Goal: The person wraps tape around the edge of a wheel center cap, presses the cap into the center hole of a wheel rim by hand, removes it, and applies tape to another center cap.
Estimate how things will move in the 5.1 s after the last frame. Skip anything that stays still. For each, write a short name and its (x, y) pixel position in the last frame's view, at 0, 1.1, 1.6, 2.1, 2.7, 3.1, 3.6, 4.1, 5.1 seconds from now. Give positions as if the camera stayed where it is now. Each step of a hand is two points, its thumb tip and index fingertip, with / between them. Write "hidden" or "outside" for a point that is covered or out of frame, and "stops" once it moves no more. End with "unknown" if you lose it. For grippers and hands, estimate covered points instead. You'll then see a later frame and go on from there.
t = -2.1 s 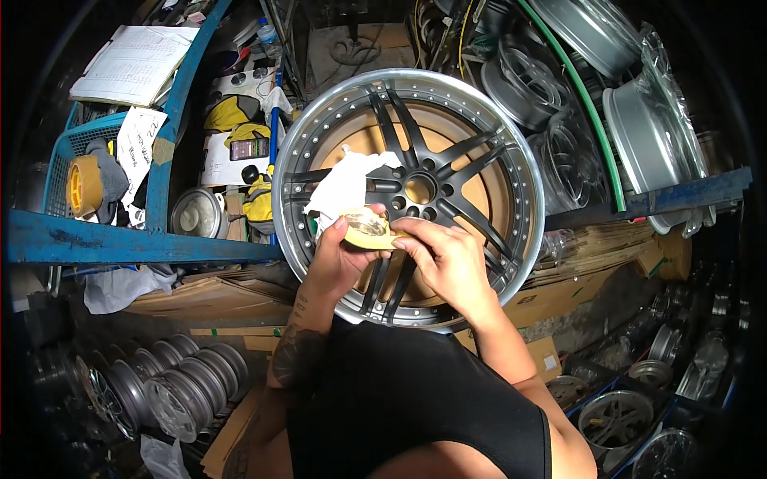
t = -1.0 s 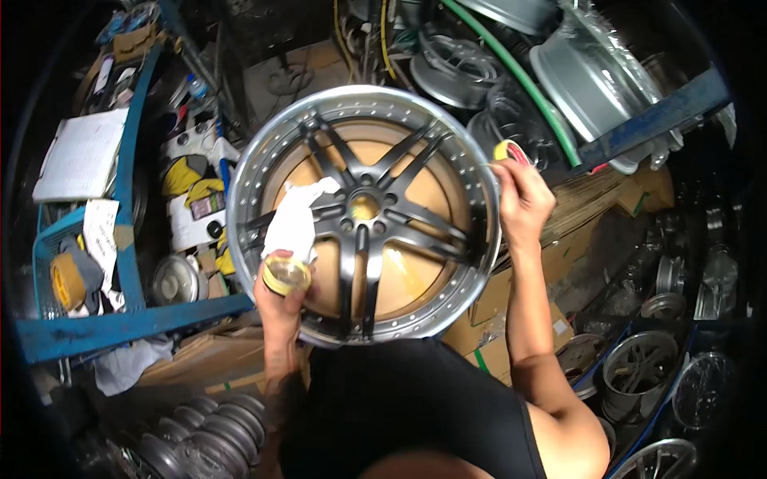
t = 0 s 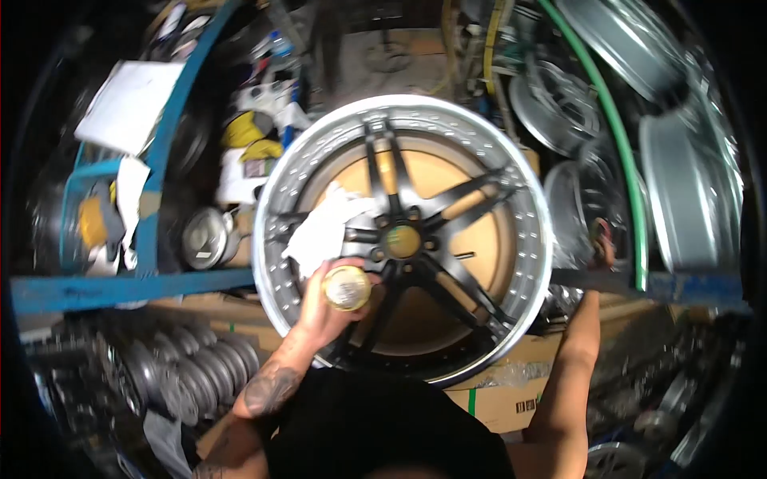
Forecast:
dark round wheel center cap: (346, 289) (338, 356) (340, 359) (350, 334) (347, 328) (336, 325) (328, 318) (331, 319) (336, 329)
yellow tape roll with red core: (604, 239) (588, 249) stops
left hand: (320, 258)/(359, 262) (314, 316)/(375, 317) (342, 333)/(376, 316) (340, 314)/(371, 291) (330, 323)/(354, 299) (316, 325)/(337, 301) (302, 320)/(321, 297) (306, 315)/(332, 295) (310, 321)/(339, 313)
right hand: (607, 245)/(612, 241) (348, 343)/(347, 331) (351, 353)/(351, 335) (364, 320)/(370, 311) (365, 323)/(383, 332) (358, 317)/(370, 330) (348, 323)/(349, 342) (333, 334)/(337, 355) (345, 339)/(340, 359)

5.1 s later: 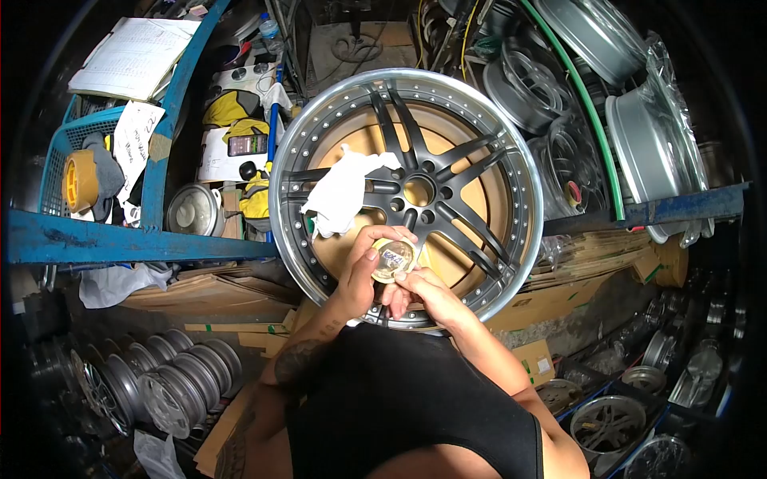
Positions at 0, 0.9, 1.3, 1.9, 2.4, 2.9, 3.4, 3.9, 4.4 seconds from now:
dark round wheel center cap: (392, 259) (390, 266) (394, 262) (384, 277) (392, 263) (393, 252) (394, 255) (408, 272) (393, 259)
left hand: (373, 248)/(398, 239) (397, 247)/(406, 242) (391, 248)/(404, 242) (379, 256)/(379, 250) (379, 253)/(381, 233) (389, 266)/(390, 232) (392, 268)/(393, 237) (417, 300)/(403, 237) (381, 245)/(387, 235)
right hand: (397, 273)/(389, 298) (402, 261)/(422, 276) (408, 261)/(419, 276) (387, 263)/(409, 260) (401, 258)/(419, 268) (406, 256)/(421, 271) (412, 259)/(418, 259) (426, 260)/(414, 235) (415, 269)/(412, 242)

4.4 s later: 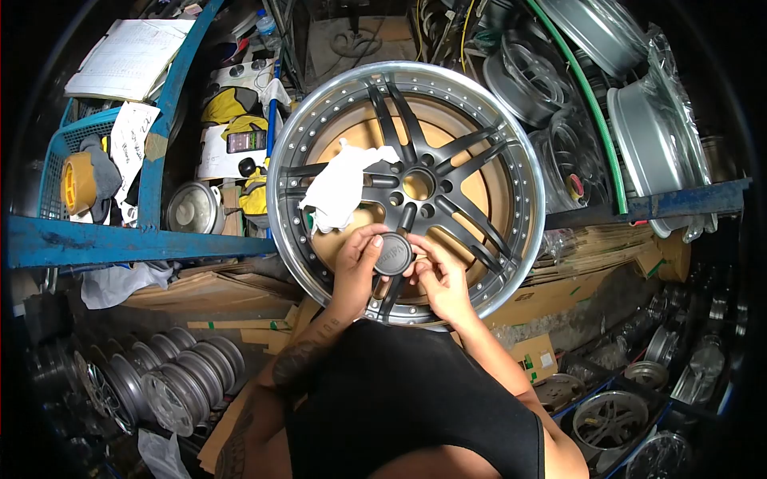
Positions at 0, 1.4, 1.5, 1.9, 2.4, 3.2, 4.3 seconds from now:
dark round wheel center cap: (392, 254) (422, 181) stops
left hand: (379, 240)/(386, 230) (413, 201)/(409, 158) (415, 199)/(414, 161) (416, 201)/(413, 164) (415, 200)/(412, 167) (415, 199)/(415, 169) (410, 195)/(414, 166)
right hand: (414, 264)/(411, 236) (420, 208)/(419, 160) (421, 206)/(421, 160) (423, 205)/(428, 163) (426, 202)/(426, 165) stops

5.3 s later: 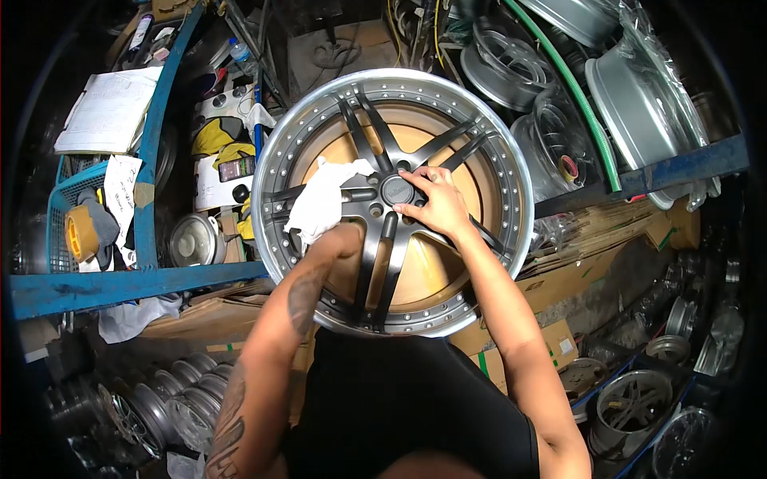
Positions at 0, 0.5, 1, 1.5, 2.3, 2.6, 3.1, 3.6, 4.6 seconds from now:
dark round wheel center cap: (398, 192) (400, 189) (401, 189) (401, 189) (446, 166) (442, 223) (460, 264) (509, 240) (500, 267)
left hand: (352, 248)/(346, 248) (359, 253)/(357, 254) (342, 263)/(353, 263) (338, 260)/(349, 257) (361, 210)/(370, 207) (364, 231)/(362, 214) (398, 180)/(387, 170) (429, 182)/(425, 164) (485, 247)/(500, 245)
right hand: (398, 213)/(404, 177) (397, 212)/(406, 174) (399, 209)/(406, 173) (395, 211)/(405, 173) (438, 173)/(445, 157) (440, 238)/(441, 208) (458, 282)/(457, 247) (508, 259)/(499, 223) (583, 190)/(582, 191)

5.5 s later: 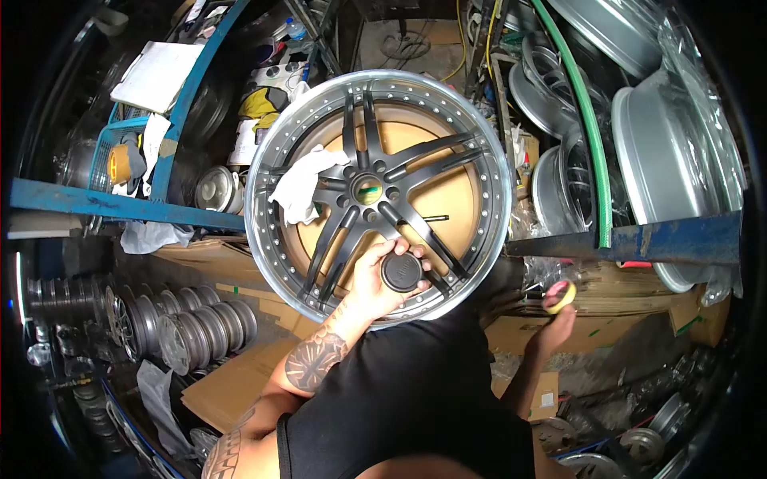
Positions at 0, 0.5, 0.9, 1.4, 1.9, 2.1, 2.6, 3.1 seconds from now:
dark round wheel center cap: (401, 272) (379, 272) (360, 266) (362, 267) (364, 267) (366, 267) (374, 273) (371, 259)
yellow tape roll with red core: (558, 296) (436, 243) (413, 233) (414, 234) (418, 233) (418, 233) (428, 237) (434, 247)
left hand: (388, 242)/(397, 253) (417, 276)/(413, 249) (394, 262)/(386, 250) (396, 266)/(387, 255) (396, 265)/(388, 254) (395, 265)/(388, 254) (410, 270)/(398, 262) (391, 247)/(386, 248)
right hand: (567, 306)/(556, 299) (430, 273)/(435, 244) (407, 270)/(402, 244) (406, 274)/(404, 246) (410, 273)/(406, 246) (410, 273)/(405, 246) (416, 260)/(418, 242) (408, 263)/(410, 260)

